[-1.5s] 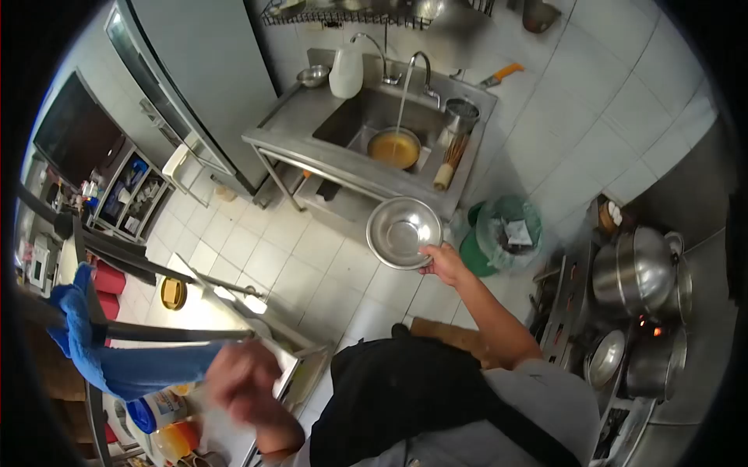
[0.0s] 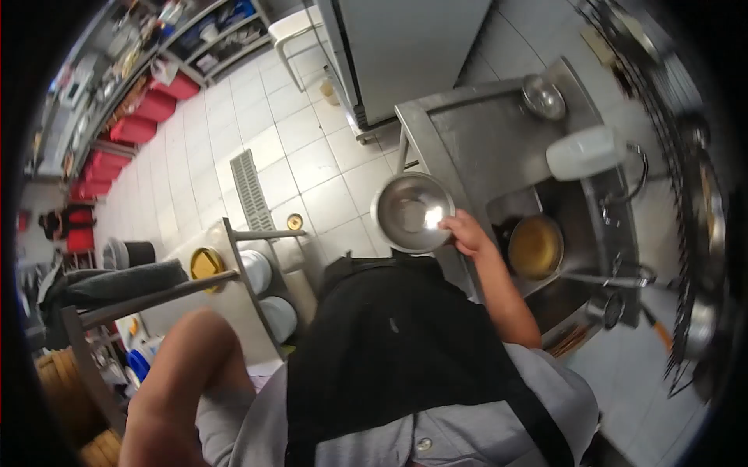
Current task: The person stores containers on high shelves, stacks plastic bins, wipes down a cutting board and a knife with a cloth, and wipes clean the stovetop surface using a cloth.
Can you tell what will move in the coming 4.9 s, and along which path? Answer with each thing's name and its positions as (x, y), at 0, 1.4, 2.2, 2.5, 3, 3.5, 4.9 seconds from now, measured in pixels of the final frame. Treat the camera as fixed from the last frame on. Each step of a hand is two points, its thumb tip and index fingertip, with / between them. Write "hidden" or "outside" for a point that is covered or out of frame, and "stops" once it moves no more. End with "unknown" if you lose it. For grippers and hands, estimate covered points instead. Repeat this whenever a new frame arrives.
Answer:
stainless steel mixing bowl: (414, 212) (155, 253) (167, 288) stops
yellow plastic lid: (207, 269) (207, 269) (207, 269) (207, 269) (206, 272) (172, 364) (177, 331)
translucent plastic food container: hidden (203, 370) (203, 370) (203, 370) (203, 370) (203, 370) (196, 320)
white tub with blue lid: (143, 363) (143, 363) (148, 361) (133, 334) stops
right hand: (440, 220)/(437, 215) (152, 238)/(156, 241) (144, 241)/(150, 243) (132, 260)/(139, 262) (125, 273)/(133, 275) (131, 280)/(139, 282) (136, 267)/(143, 269)

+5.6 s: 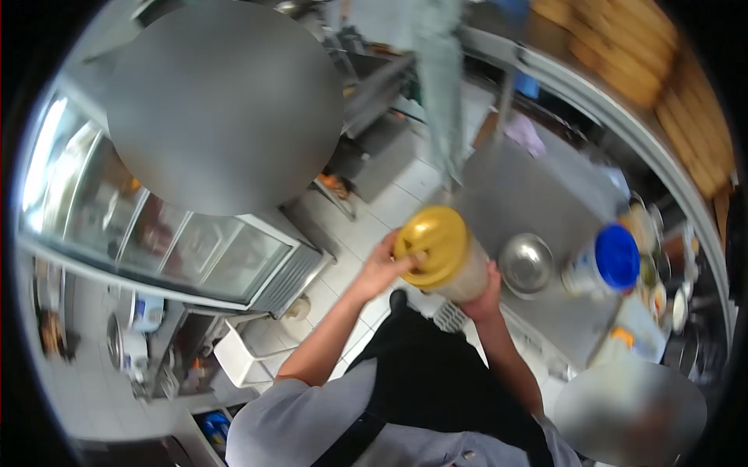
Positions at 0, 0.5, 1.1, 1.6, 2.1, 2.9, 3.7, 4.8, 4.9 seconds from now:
yellow plastic lid: (431, 246) (268, 192) (216, 71) (169, 5) (172, 13) hidden hidden hidden hidden
translucent plastic food container: (456, 266) (301, 223) (222, 85) (185, 9) (180, 23) hidden hidden hidden hidden
white tub with blue lid: (603, 263) (603, 263) (603, 263) (603, 263) (603, 263) (603, 263) (603, 263) (581, 332) (574, 349)
left hand: (423, 256)/(419, 234) (277, 231)/(251, 218) (214, 92)/(197, 75) (180, 4)/(167, 10) (178, 14)/(164, 17) (294, 84)/(300, 75) (624, 280)/(650, 255) (542, 137)/(527, 124) (547, 139)/(537, 127)
right hand: (487, 259)/(459, 247) (343, 184)/(310, 187) (260, 66)/(233, 81) (272, 45)/(262, 55) (362, 121)/(361, 124) (353, 211)/(356, 213) (427, 351)/(431, 350) (587, 355)/(590, 360) (578, 371)/(580, 376)

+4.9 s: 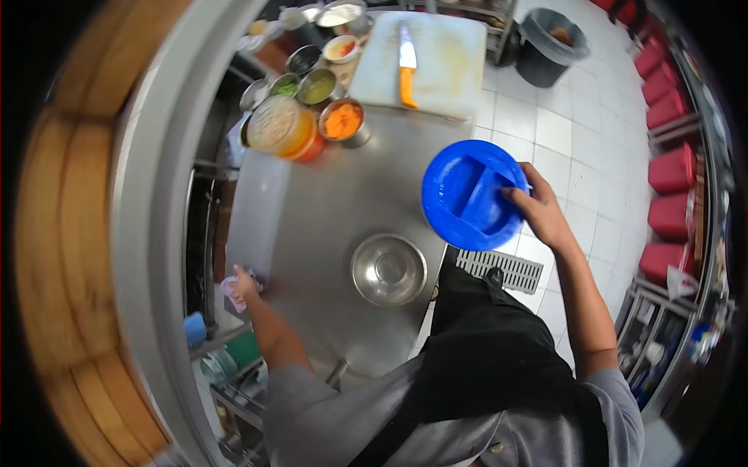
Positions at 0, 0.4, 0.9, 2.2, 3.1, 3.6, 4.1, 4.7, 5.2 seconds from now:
stainless steel mixing bowl: (388, 270) (388, 270) (388, 270) (388, 270) (388, 270) (388, 270) (388, 270) (369, 320) (319, 336)
white tub with blue lid: (475, 196) (534, 234) (556, 225) (592, 250) (520, 243) (515, 241) (502, 240) (398, 257) (393, 254)
light purple cloth: (237, 288) (274, 190) (274, 194) (494, 206) hidden hidden (261, 306) stops
left hand: (235, 268)/(228, 281) (287, 206)/(283, 184) (278, 209)/(273, 192) (490, 225)/(497, 210) (283, 350)/(282, 356) (269, 259)/(260, 258) (284, 301)/(268, 311) (360, 338)/(352, 337) (311, 355)/(299, 345)
right hand: (508, 191)/(506, 172) (576, 232)/(573, 213) (602, 230)/(597, 210) (625, 230)/(614, 217) (555, 224)/(545, 210) (555, 229)/(546, 216) (546, 197)/(527, 173) (407, 210)/(401, 191) (430, 220)/(425, 200)

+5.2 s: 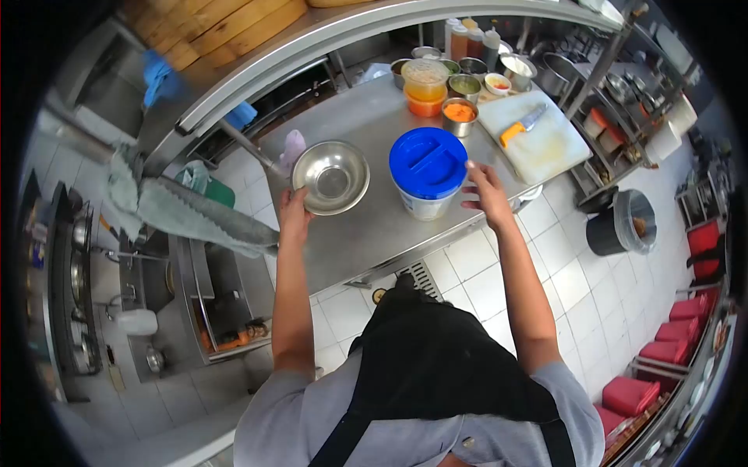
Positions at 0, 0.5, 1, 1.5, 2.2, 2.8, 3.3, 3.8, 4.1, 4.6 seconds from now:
stainless steel mixing bowl: (330, 177) (381, 167) (486, 191) (609, 244) (689, 261) (704, 283) (716, 302) hidden (722, 320) hidden
white tub with blue lid: (428, 172) (506, 223) (603, 313) (659, 316) (663, 360) hidden hidden hidden hidden hidden
left hand: (305, 188)/(299, 183) (359, 169)/(359, 163) (463, 185)/(463, 179) (601, 230)/(598, 228) (688, 250)/(687, 250) (708, 272)/(705, 275) unknown
right hand: (468, 165)/(470, 168) (541, 236)/(539, 230) (614, 337)/(612, 335) (666, 338)/(661, 331) (664, 371)/(661, 373) unknown

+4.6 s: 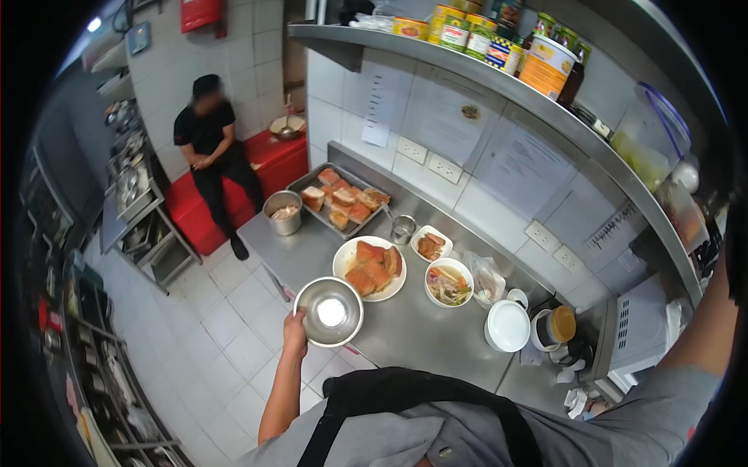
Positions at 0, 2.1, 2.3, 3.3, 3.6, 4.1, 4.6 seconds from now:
stainless steel mixing bowl: (328, 312) hidden hidden (87, 306) (69, 282) (67, 178) (97, 111)

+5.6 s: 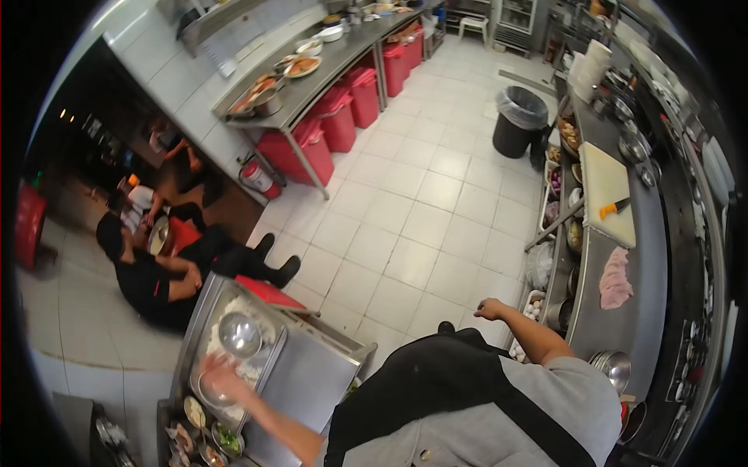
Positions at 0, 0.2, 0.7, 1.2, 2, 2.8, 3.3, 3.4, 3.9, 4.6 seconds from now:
red plastic storage bin: (411, 49) (411, 49) (411, 49) (411, 49) (411, 49) (411, 49) (406, 47) (408, 47) (424, 46) (434, 52)
left hand: (221, 361)/(207, 355) (339, 284)/(337, 268) (346, 36)/(366, 18) outside unknown
right hand: (474, 316)/(478, 308) (479, 282)/(482, 280) (504, 236)/(507, 242) (502, 198)/(503, 203) unknown

